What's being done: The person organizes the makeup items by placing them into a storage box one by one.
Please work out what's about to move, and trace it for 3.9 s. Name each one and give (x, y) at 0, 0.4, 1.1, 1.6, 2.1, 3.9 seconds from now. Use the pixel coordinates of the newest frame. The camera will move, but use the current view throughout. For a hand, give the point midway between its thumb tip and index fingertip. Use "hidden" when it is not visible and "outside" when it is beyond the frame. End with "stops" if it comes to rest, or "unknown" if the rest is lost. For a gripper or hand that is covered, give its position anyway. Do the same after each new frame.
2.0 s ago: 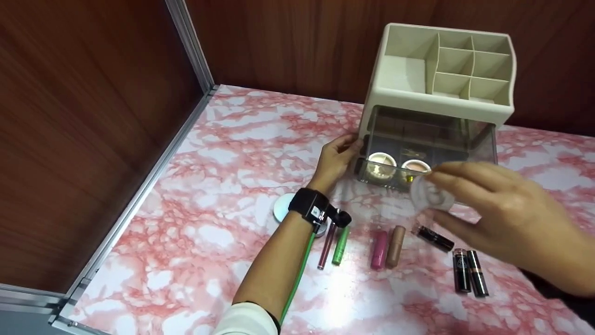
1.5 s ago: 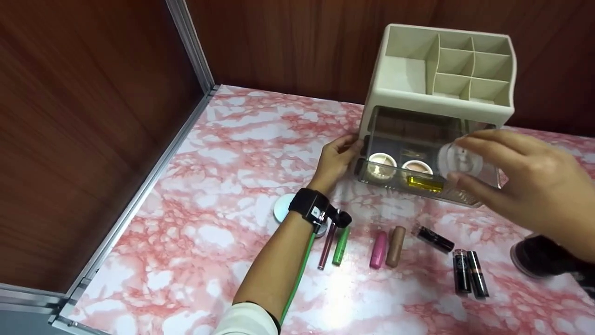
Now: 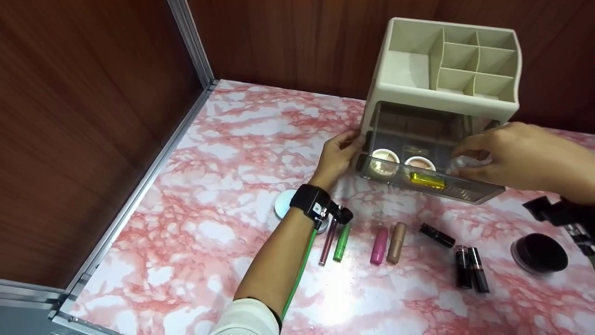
right hand: (459, 164) (455, 166) (453, 167) (451, 166) (472, 144) (465, 160)

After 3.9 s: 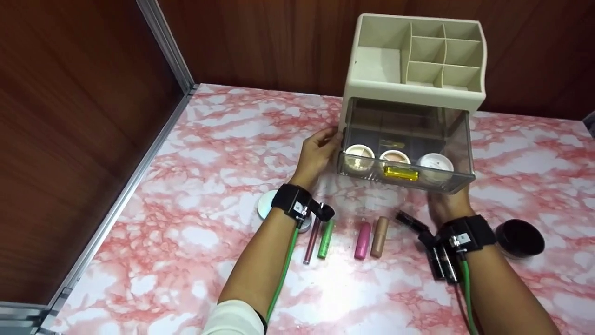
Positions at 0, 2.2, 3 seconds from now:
small jar with patterned white lid: (303, 222) (296, 221) (336, 156)
left hand: (347, 129) (309, 216) (349, 163)

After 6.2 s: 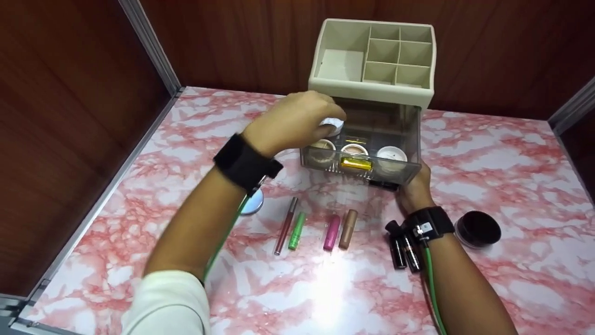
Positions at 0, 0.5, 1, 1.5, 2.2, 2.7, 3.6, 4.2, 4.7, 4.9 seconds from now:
clear drawer with gold handle: (361, 149) (361, 149) (361, 149) (361, 149) (363, 150) (364, 150) (365, 145) (366, 137) (366, 128) (366, 124)

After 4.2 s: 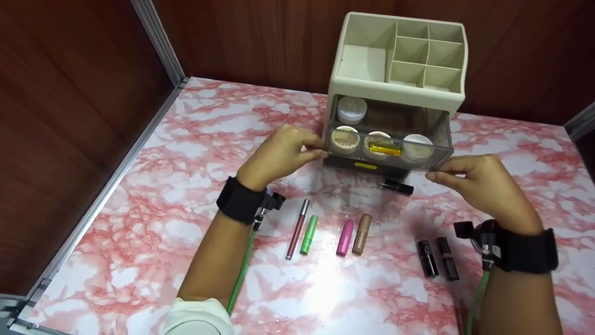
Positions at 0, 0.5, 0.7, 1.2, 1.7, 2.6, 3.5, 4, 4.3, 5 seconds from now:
clear drawer with gold handle: (387, 140) (386, 131) (387, 126) (387, 119) stops
clear drawer with gold handle: hidden hidden hidden (376, 143) (376, 143) (376, 143) (375, 142) (376, 142) (375, 146) (375, 163)
left hand: (331, 152) (333, 138) (334, 132) (332, 129) (333, 136) (333, 128) (328, 125) (329, 136) stops
right hand: (433, 174) (430, 160) (431, 154) (431, 150) (432, 148) (432, 148) (393, 143) (390, 146) (391, 149) (391, 174)

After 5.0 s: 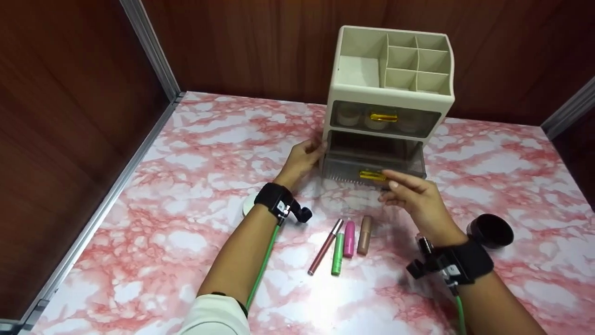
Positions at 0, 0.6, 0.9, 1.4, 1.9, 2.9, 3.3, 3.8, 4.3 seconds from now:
clear drawer with gold handle: (374, 165) (374, 177) stops
slim red lip gloss with silver cap: (325, 247) (325, 247) (325, 247) (325, 247) (325, 247) (316, 241) (322, 234) (326, 237) (339, 235)
right hand: (391, 174) (393, 193) (393, 196) (390, 209) (337, 257) (322, 250) (320, 230) (323, 235) (333, 230)

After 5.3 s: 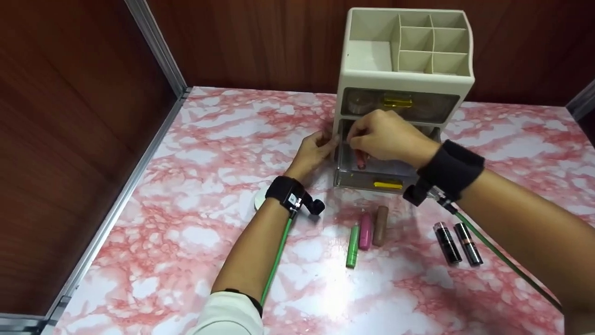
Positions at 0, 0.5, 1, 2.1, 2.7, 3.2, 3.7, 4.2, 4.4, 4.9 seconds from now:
slim red lip gloss with silver cap: (359, 152) (351, 155) (345, 153) stops
black lipstick with clear top: (447, 243) (447, 243) (447, 243) (447, 243) (447, 243) (447, 243) (447, 242) (438, 247) (433, 248) (429, 249)
right hand: (355, 143) (350, 146) (348, 153) (375, 168) (429, 204) (448, 225) (445, 227) (425, 238) (420, 236) (417, 236)

